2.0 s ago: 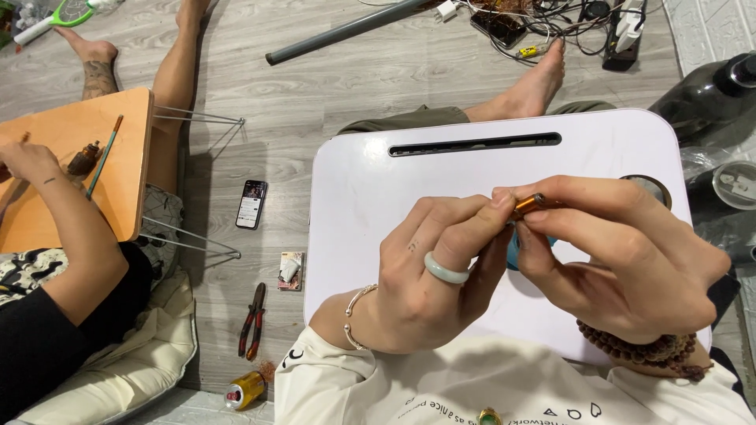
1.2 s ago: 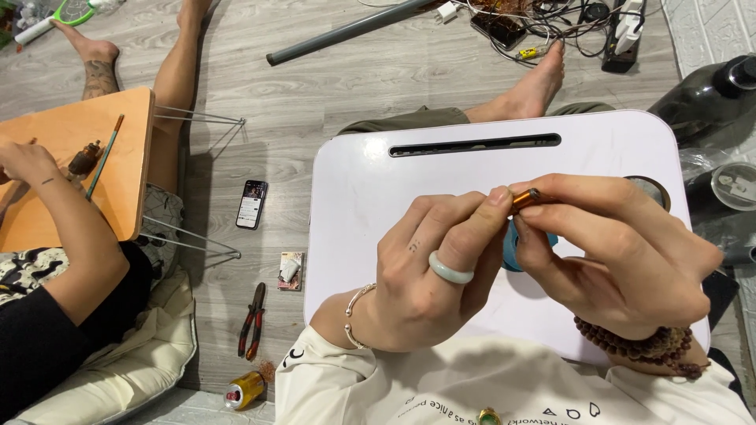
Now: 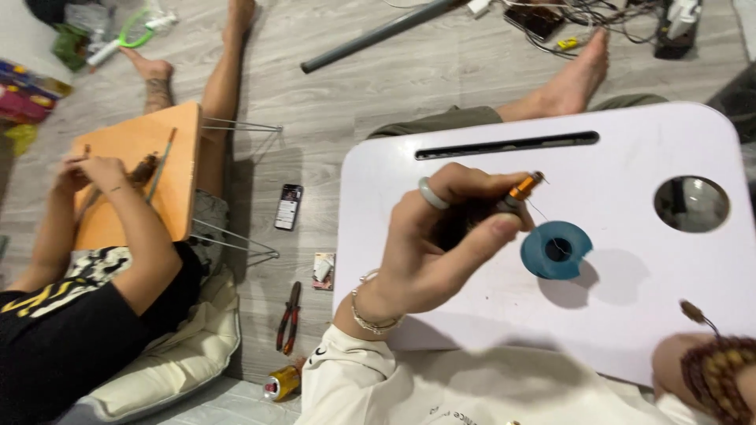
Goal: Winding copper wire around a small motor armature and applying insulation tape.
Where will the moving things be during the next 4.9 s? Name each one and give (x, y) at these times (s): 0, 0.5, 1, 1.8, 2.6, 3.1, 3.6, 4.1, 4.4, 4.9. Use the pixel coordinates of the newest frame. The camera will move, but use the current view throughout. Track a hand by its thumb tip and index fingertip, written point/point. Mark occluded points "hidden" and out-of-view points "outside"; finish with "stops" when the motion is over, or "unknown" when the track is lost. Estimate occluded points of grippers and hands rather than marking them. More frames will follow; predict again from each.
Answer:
small motor armature with copper-coloured shaft end: (494, 208) (518, 214) (523, 217) (538, 227) (545, 233) (543, 228) (539, 225) (531, 224) (531, 226) (515, 214)
left hand: (511, 232)/(514, 189) (531, 233)/(539, 193) (536, 240)/(546, 198) (543, 253)/(552, 212) (552, 258)/(567, 215) (543, 254)/(555, 214) (539, 250)/(551, 216) (538, 251)/(549, 221) (533, 250)/(544, 222) (521, 239)/(533, 203)
right hand: (704, 251)/(705, 248) (685, 277)/(693, 277) (691, 340)/(707, 344) (747, 397)/outside unknown

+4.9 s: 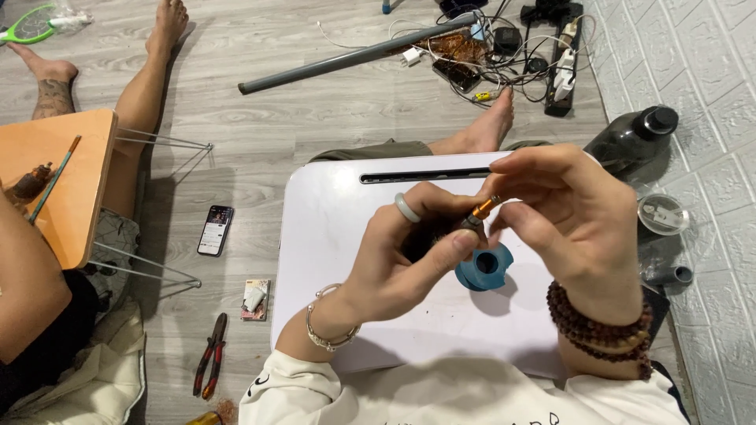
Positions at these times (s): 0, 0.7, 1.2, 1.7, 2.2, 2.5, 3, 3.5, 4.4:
small motor armature with copper-coloured shaft end: (463, 224) (442, 219) (446, 210) (443, 213) (441, 228) (446, 237) (450, 251) (466, 263) (453, 257)
thin copper wire strand: hidden (467, 215) (467, 212) (462, 222) (466, 231) (468, 235) (470, 232) (483, 237) (478, 235)
left hand: (469, 247)/(478, 214) (456, 229)/(455, 200) (453, 218)/(486, 186) (450, 225)/(478, 203) (444, 230)/(464, 209) (451, 244)/(461, 217) (449, 252)/(455, 226) (459, 259)/(469, 232) (459, 273)/(471, 260)
right hand: (506, 216)/(505, 169) (485, 226)/(481, 218) (482, 223)/(480, 217) (472, 235)/(473, 227) (474, 238)/(476, 227) (477, 246)/(480, 233) (485, 241)/(485, 227) (486, 233)/(490, 225) (482, 235)/(490, 219)

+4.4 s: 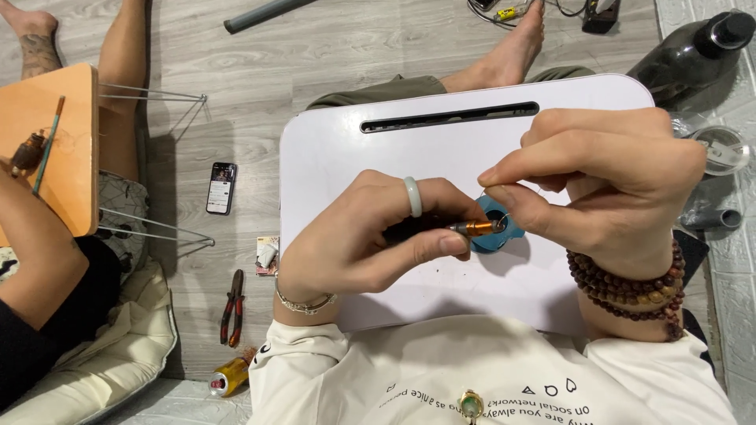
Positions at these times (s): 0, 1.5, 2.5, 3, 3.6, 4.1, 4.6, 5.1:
small motor armature with copper-coloured shaft end: (455, 229) (467, 263) (436, 218) (432, 205) (436, 209) (455, 213) (462, 218) (465, 196)
thin copper wire strand: (487, 198) (486, 233) (498, 222) (505, 203) (462, 169) (478, 217) (479, 222) (487, 206)
left hand: (462, 249)/(477, 231) (483, 292)/(483, 273) (464, 235)/(465, 214) (450, 221)/(462, 187) (454, 233)/(463, 191) (461, 237)/(472, 202) (464, 245)/(476, 204) (463, 221)/(471, 181)
right hand: (493, 199)/(501, 179) (503, 233)/(500, 210) (522, 237)/(523, 221) (533, 218)/(534, 204) (517, 212)/(528, 177) (468, 220)/(491, 217) (468, 225)/(493, 224) (479, 214)/(500, 212)

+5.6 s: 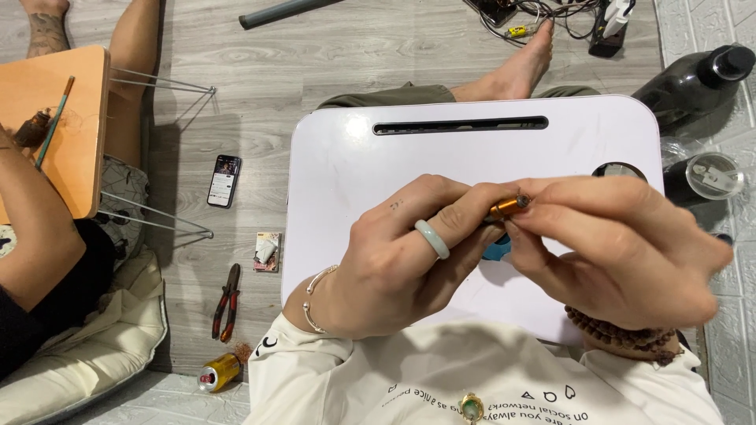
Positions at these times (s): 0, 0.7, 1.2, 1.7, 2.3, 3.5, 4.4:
small motor armature with copper-coloured shaft end: (499, 211) (476, 213) (481, 214) (482, 215) (486, 217) (487, 229) (483, 222)
thin copper wire strand: (509, 220) (504, 211) (498, 218) (500, 221) (506, 221) (501, 240) (495, 229)
left hand: (492, 233)/(509, 191) (488, 236)/(503, 188) (488, 240)/(510, 187) (490, 241)/(513, 192) (491, 238)/(519, 197) (485, 241)/(517, 213) (478, 231)/(519, 209)
right hand: (502, 219)/(526, 214) (505, 220)/(530, 201) (500, 230)/(520, 218) (498, 226)/(519, 221) (508, 213)/(529, 224) (502, 241)/(508, 250) (491, 236)/(497, 242)

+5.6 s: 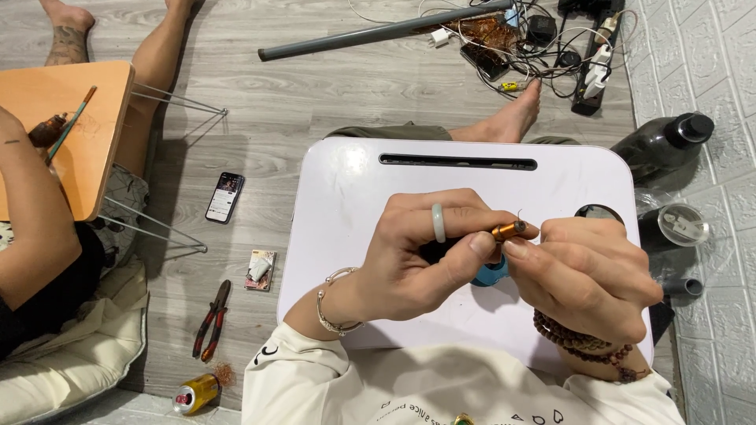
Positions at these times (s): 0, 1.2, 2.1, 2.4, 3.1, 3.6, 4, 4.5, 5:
small motor armature with copper-coloured shaft end: (494, 235) (500, 201) (503, 215) (500, 218) (489, 231) (499, 214) (495, 209) (484, 223) (481, 197)
thin copper wire strand: (503, 246) (519, 211) (509, 229) (506, 231) (511, 243) (504, 225) (494, 223) (498, 239) (492, 210)
left hand: (488, 244)/(516, 230) (494, 212)/(519, 199) (502, 224)/(531, 203) (499, 228)/(534, 203) (497, 245)/(518, 218) (506, 227)/(524, 202) (489, 226)/(526, 189) (489, 241)/(501, 221) (485, 212)/(497, 177)
right hand: (504, 248)/(515, 252) (521, 218)/(540, 212) (517, 232)/(524, 225) (517, 233)/(525, 225) (520, 237)/(529, 234) (507, 243)/(519, 232) (508, 242)/(509, 228) (512, 261)/(509, 244) (504, 225)/(504, 212)

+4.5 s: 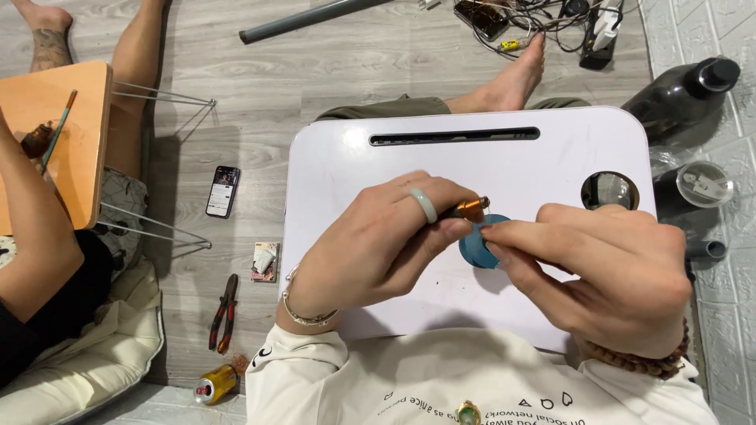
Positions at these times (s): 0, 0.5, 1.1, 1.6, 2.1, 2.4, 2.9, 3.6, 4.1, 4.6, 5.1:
small motor armature with copper-coloured shaft end: (461, 211) (459, 181) (478, 227) (480, 255) (477, 253) (456, 216) (454, 206) (472, 240) (478, 222) (476, 277) (470, 299)
thin copper wire strand: (478, 227) (472, 195) (486, 216) (486, 245) (482, 230) (487, 219) (466, 226) (493, 256) (500, 232) (494, 257) (480, 288)
left hand: (467, 231)/(478, 208) (465, 197)/(474, 158) (475, 228)/(469, 206) (482, 264)/(446, 261) (475, 257)/(448, 248) (450, 231)/(455, 210) (451, 219)/(463, 198) (483, 249)/(489, 219) (479, 218)/(483, 199) (484, 275)/(486, 253) (485, 298)/(476, 276)
right hand: (496, 248)/(490, 232) (487, 209)/(484, 196) (495, 202)/(497, 201) (493, 243)/(497, 238) (491, 225)/(493, 218) (490, 229)/(490, 213) (484, 251)/(480, 232) (493, 258)/(500, 249) (509, 273)/(505, 248) (518, 272)/(518, 245) (510, 306)/(496, 288)

